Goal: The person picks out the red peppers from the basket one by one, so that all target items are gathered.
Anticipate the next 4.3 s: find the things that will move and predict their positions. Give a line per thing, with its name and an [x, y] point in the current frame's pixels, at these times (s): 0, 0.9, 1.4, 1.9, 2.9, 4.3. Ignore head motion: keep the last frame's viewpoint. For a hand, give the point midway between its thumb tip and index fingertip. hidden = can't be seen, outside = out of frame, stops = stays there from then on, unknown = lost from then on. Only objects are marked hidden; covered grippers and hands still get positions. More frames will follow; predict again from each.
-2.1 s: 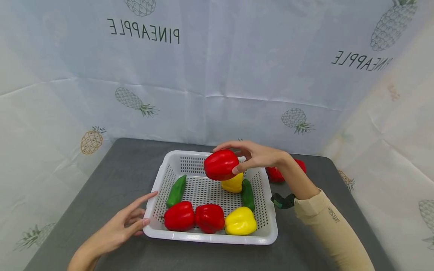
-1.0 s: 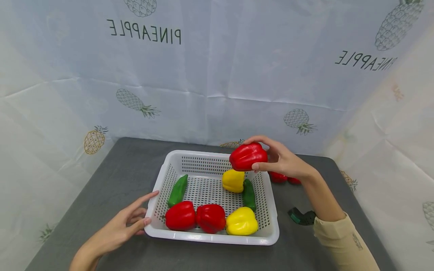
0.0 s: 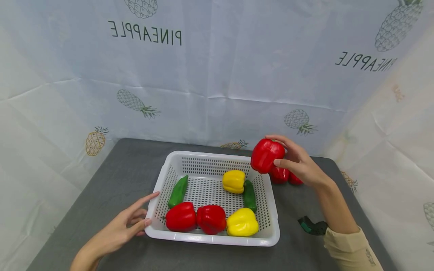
red bell pepper: [267, 156] [280, 160] [296, 160] [308, 162] [326, 170] [317, 174]
right hand: [271, 154] [278, 161] [295, 161] [308, 162] [325, 169] [318, 173]

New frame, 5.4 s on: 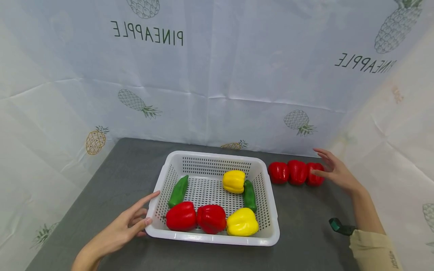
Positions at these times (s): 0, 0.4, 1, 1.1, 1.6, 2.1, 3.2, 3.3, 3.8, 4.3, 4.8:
red bell pepper: [211, 218] [211, 218] [211, 218] [211, 218] [211, 218] [211, 218] [211, 219] [211, 219] [211, 217] [215, 206] [224, 192]
right hand: [314, 160] [298, 155] [263, 163] [256, 166] [224, 178] [208, 205] [207, 221] [208, 221] [207, 217] [213, 204] [222, 189]

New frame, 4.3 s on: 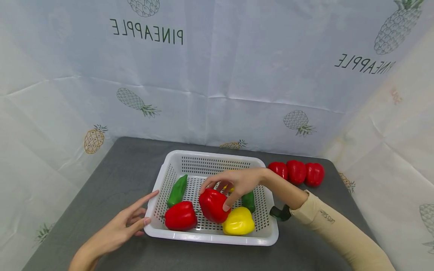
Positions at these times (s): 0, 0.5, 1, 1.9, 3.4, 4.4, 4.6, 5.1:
red bell pepper: [214, 205] [223, 192] [240, 185] [287, 184] [293, 176] [296, 175] [295, 177] [289, 186]
right hand: [212, 204] [222, 189] [242, 179] [285, 177] [299, 172] [295, 175] [293, 178] [288, 189]

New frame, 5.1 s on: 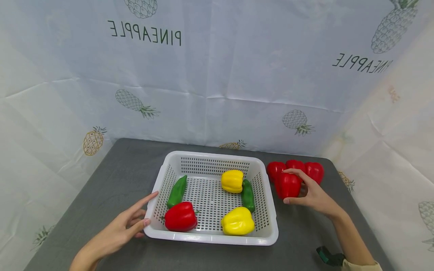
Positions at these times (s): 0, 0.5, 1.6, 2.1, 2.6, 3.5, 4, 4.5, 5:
red bell pepper: [288, 185] [283, 194] stops
right hand: [287, 188] [281, 196] [281, 196] [286, 189] [276, 177] [219, 184] [194, 199] [182, 213] [182, 220]

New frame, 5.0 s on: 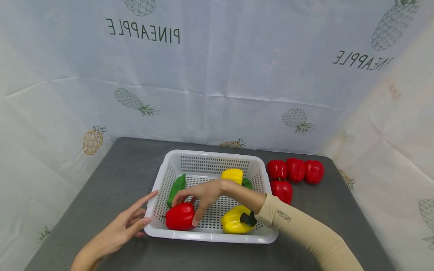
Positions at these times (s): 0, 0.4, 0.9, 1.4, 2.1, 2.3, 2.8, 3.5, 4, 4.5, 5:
red bell pepper: [180, 217] [182, 216] [193, 200] [208, 184] [241, 169] [254, 164] [264, 165] [274, 168] [280, 170] [281, 169] [288, 170]
right hand: [182, 218] [181, 219] [193, 204] [210, 187] [247, 170] [260, 165] [275, 164] [284, 164] [283, 169] [282, 170] [290, 172]

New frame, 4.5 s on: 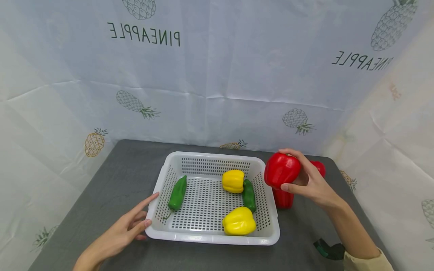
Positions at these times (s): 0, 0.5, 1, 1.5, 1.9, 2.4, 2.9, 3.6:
red bell pepper: [282, 170] [288, 170] [297, 175] [304, 182] [307, 186] [308, 191] [305, 196] hidden
right hand: [283, 171] [291, 172] [296, 178] [304, 183] [308, 187] [309, 192] [305, 197] unknown

